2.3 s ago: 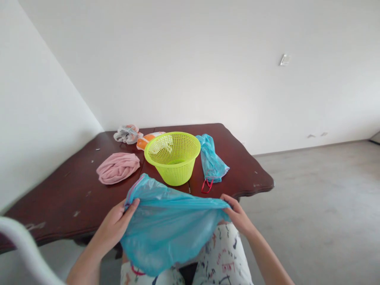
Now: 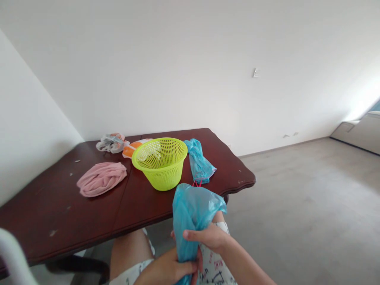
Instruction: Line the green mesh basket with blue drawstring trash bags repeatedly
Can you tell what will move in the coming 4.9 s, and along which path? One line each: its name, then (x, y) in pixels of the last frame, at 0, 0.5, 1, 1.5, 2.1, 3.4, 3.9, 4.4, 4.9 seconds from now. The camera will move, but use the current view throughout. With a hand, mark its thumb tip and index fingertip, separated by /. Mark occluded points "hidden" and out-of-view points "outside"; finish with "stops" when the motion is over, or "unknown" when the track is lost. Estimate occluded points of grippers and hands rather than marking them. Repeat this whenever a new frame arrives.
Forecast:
blue drawstring trash bag: (193, 222) (208, 203) (207, 215) (207, 209) (201, 199) (204, 182) (204, 178) (205, 161) (205, 159)
left hand: (197, 270)/(198, 273) (196, 280)/(195, 273) unknown
right hand: (184, 237)/(178, 230) (202, 192)/(211, 203) (216, 164)/(225, 172) (219, 141)/(218, 145) (195, 201)/(198, 206) (196, 127)/(196, 131) (193, 155)/(199, 147) (203, 143)/(200, 139) (194, 163)/(200, 153)

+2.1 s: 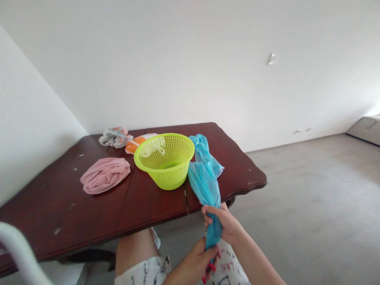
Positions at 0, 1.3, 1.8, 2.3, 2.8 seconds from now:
blue drawstring trash bag: (209, 202) (212, 183) (211, 176) (212, 159) (212, 156)
left hand: (219, 244)/(217, 254) (210, 219)/(218, 221) (142, 248)/(151, 249) (129, 251)/(134, 259) (126, 258)/(131, 265)
right hand: (204, 207)/(206, 210) (203, 122)/(203, 126) (199, 152)/(206, 144) (211, 140)/(207, 136) (200, 160)/(206, 150)

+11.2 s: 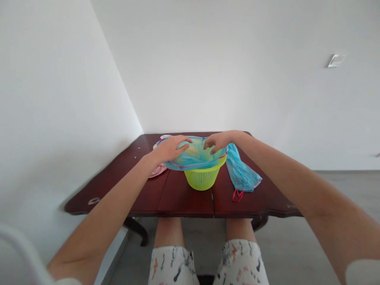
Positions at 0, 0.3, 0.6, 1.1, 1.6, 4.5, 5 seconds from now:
blue drawstring trash bag: (195, 155) (199, 153) (201, 154) (202, 154) (202, 155) (202, 162) (202, 162)
crumpled white printed plastic bag: (161, 141) (161, 141) (161, 141) (161, 141) (161, 141) (161, 141) (172, 140)
left hand: (190, 145)/(192, 145) (191, 145)/(191, 140) (190, 144)/(189, 142) (180, 164)/(179, 159) (179, 168)/(180, 166) (170, 136)/(161, 132) (176, 142)/(170, 144)
right hand: (213, 158)/(205, 153) (215, 157)/(208, 140) (212, 151)/(215, 142) (229, 158)/(226, 157) (227, 169)/(224, 170) (239, 157)/(234, 158) (257, 191)/(256, 188)

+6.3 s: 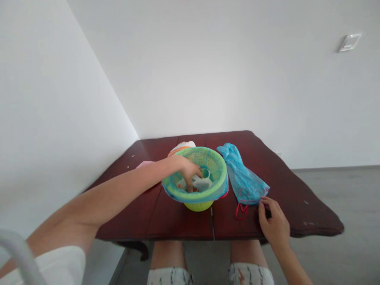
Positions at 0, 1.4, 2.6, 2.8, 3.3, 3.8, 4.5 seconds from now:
blue drawstring trash bag: (199, 176) (194, 176) (200, 179) (199, 179) (201, 172) (201, 168) (198, 171)
crumpled white printed plastic bag: (198, 183) (189, 179) (189, 179) (189, 179) hidden hidden hidden
left hand: (190, 191)/(200, 183) (165, 188)/(165, 187) (174, 192)/(172, 186) (165, 186)/(165, 177) (169, 161)/(168, 158) (174, 149)/(173, 145) (153, 164)/(157, 160)
right hand: (261, 204)/(261, 204) (227, 181)/(222, 181) (234, 175)/(234, 185) (235, 173)/(235, 179) (233, 162)/(234, 168) (231, 150)/(234, 157) (246, 180)/(247, 183)

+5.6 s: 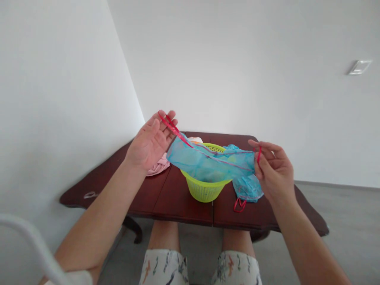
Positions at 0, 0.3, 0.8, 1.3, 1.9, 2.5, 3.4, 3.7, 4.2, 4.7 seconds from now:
blue drawstring trash bag: (208, 162) (205, 165) (202, 174) (200, 173) (200, 175) (196, 181) (198, 171) (195, 173) (202, 171) (206, 169)
left hand: (160, 118)/(167, 115) (189, 118)/(190, 103) unknown
right hand: (256, 153)/(259, 147) (239, 140)/(235, 133) (202, 142)/(215, 137) (219, 142)/(206, 138) (202, 174)/(217, 140) (208, 156)/(207, 160) (208, 161)/(208, 163) (204, 170)/(202, 168) (215, 156)/(211, 155) unknown

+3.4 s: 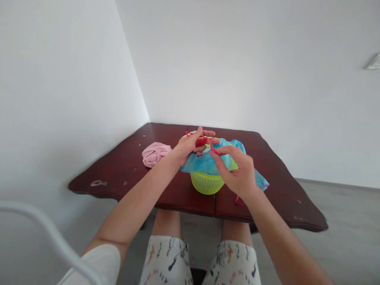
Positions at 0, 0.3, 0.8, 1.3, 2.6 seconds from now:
blue drawstring trash bag: (204, 164) (201, 165) (207, 164) (212, 162) hidden
left hand: (206, 122)/(214, 136) (213, 127)/(215, 144) (216, 139)/(218, 143) (202, 136)/(217, 134) (181, 147)/(183, 143)
right hand: (215, 154)/(214, 156) (209, 163)/(208, 161) (221, 149)/(216, 148) unknown

